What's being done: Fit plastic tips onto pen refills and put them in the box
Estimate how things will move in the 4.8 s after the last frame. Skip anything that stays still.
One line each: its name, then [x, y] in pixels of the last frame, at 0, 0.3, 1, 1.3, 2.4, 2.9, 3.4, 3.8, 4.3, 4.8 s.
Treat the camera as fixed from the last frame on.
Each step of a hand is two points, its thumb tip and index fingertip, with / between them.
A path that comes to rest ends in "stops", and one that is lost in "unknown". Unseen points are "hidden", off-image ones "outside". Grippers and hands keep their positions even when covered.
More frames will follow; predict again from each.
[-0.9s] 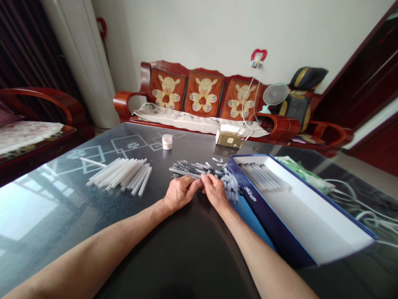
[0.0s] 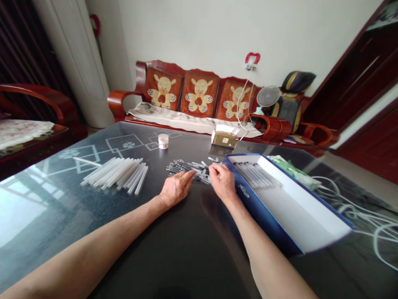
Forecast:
translucent white pen: hidden hidden [195, 175] [196, 176] [193, 177] [192, 177] [197, 175] [225, 159] hidden hidden
left hand: [191, 178]/[194, 172] [191, 181]/[194, 176] [193, 181]/[196, 174] [193, 181]/[196, 176] [191, 180]/[190, 184] [191, 180]/[190, 185] [193, 180]/[194, 174] [190, 178]/[194, 163] [179, 171]/[182, 166] [186, 179]/[187, 178]
right hand: [212, 171]/[208, 171] [214, 178]/[214, 178] [202, 171]/[203, 170] [202, 173]/[203, 171] [199, 174]/[201, 172] [197, 174]/[201, 174] [196, 178]/[197, 177] [242, 165]/[239, 166] [274, 176]/[274, 176] [221, 172]/[215, 169]

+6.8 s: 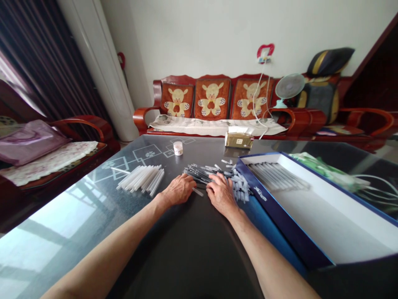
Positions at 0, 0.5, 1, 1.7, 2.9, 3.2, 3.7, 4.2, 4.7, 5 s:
translucent white pen barrel: [197, 191] [193, 178] [188, 174] [179, 175] [179, 186] stops
left hand: [193, 188]/[195, 190] [187, 180]/[191, 178] [184, 178]/[190, 174] [185, 179]/[191, 176] [200, 187]/[202, 185] [196, 184]/[199, 183] [197, 183]/[203, 175] [197, 184]/[203, 178] stops
right hand: [209, 188]/[207, 189] [214, 182]/[212, 184] [215, 182]/[213, 183] [214, 183]/[213, 184] [209, 184]/[206, 183] [214, 181]/[213, 181] [208, 188]/[199, 185] [227, 179]/[220, 174] [234, 188]/[229, 186] [231, 185]/[229, 186]

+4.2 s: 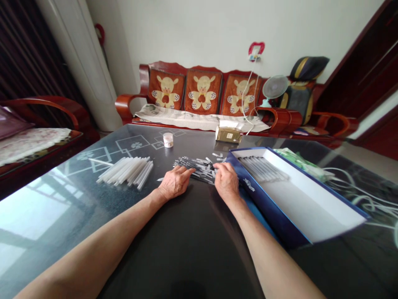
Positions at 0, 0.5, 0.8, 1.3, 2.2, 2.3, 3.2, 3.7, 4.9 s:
translucent white pen barrel: [168, 179] [167, 179] [167, 180] [178, 177] [179, 179] [179, 178] [179, 178] [179, 179] [191, 162]
left hand: [188, 177]/[194, 170] [188, 177]/[192, 171] [188, 176]/[192, 172] [191, 178]/[194, 175] [192, 180]/[192, 183] [192, 180]/[192, 183] [193, 181]/[194, 183] [193, 182]/[194, 183] [193, 172]/[195, 168]
right hand: [218, 171]/[212, 166] [225, 180]/[220, 179] [222, 177]/[220, 178] [199, 179]/[197, 176] [197, 181]/[195, 178] [197, 181]/[195, 177] [199, 175]/[197, 183] [199, 175]/[197, 183] [189, 187]/[188, 188]

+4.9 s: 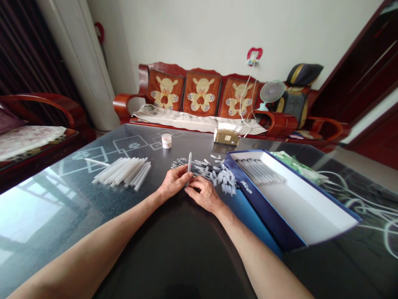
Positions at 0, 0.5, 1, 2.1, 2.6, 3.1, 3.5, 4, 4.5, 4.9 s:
translucent white pen barrel: [190, 164] hidden hidden [194, 175] [194, 178] [194, 177] [193, 178] [194, 178] [193, 177] [212, 164]
left hand: [192, 173]/[193, 169] [191, 177]/[192, 174] [191, 180]/[192, 178] [190, 178]/[193, 174] [191, 179]/[191, 182] [191, 181]/[188, 183] [192, 181]/[188, 183] [192, 181]/[189, 183] [192, 181]/[193, 181] [188, 175]/[192, 161]
right hand: [187, 188]/[186, 190] [218, 175]/[218, 178] [214, 180]/[217, 184] [205, 177]/[200, 174] [200, 178]/[199, 176] [198, 180]/[198, 178] [198, 181]/[199, 178] [200, 182]/[199, 179] [196, 180]/[193, 179] [227, 167]/[224, 167]

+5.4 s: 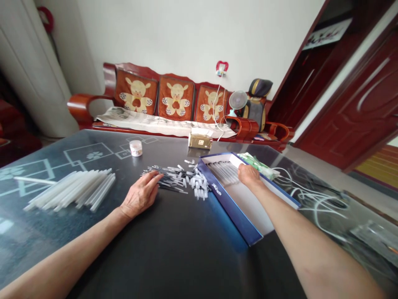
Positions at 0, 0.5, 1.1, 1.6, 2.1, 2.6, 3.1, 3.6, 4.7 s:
translucent white pen barrel: hidden hidden hidden [147, 196] [140, 205] [139, 210] [167, 193] [169, 185] hidden
left hand: [157, 186]/[164, 176] [156, 186]/[161, 183] [125, 191]/[126, 187] [128, 203]/[148, 192] [134, 202]/[146, 195] [136, 205]/[141, 204] [161, 193]/[161, 194] [162, 189]/[167, 184] [154, 183]/[162, 180]
right hand: [242, 171]/[241, 171] [226, 161]/[225, 160] [176, 197]/[169, 195] [177, 197]/[171, 192] [175, 197]/[170, 193] [158, 212]/[154, 207] [180, 193]/[178, 196] [185, 192]/[180, 187] [188, 189]/[182, 185]

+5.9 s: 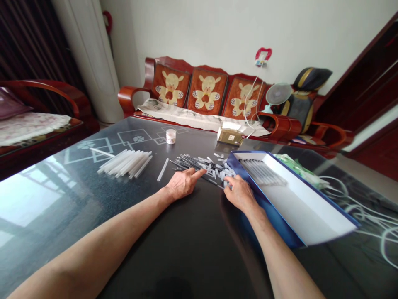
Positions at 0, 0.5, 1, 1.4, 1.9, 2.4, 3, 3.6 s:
small translucent plastic tip: hidden [226, 184] [215, 178] [212, 176] [209, 177] [208, 178] [220, 174] hidden
left hand: [194, 179]/[204, 171] [194, 180]/[204, 171] [197, 180]/[206, 172] [201, 181]/[204, 178] [201, 182]/[204, 178] [201, 182]/[203, 179] [200, 180]/[203, 176] [199, 179]/[205, 171]
right hand: [228, 186]/[223, 180] [227, 186]/[223, 180] [213, 181]/[215, 175] [211, 178]/[212, 172] [211, 177]/[211, 175] [210, 178]/[209, 176] [222, 173]/[220, 170] [233, 178]/[227, 172]

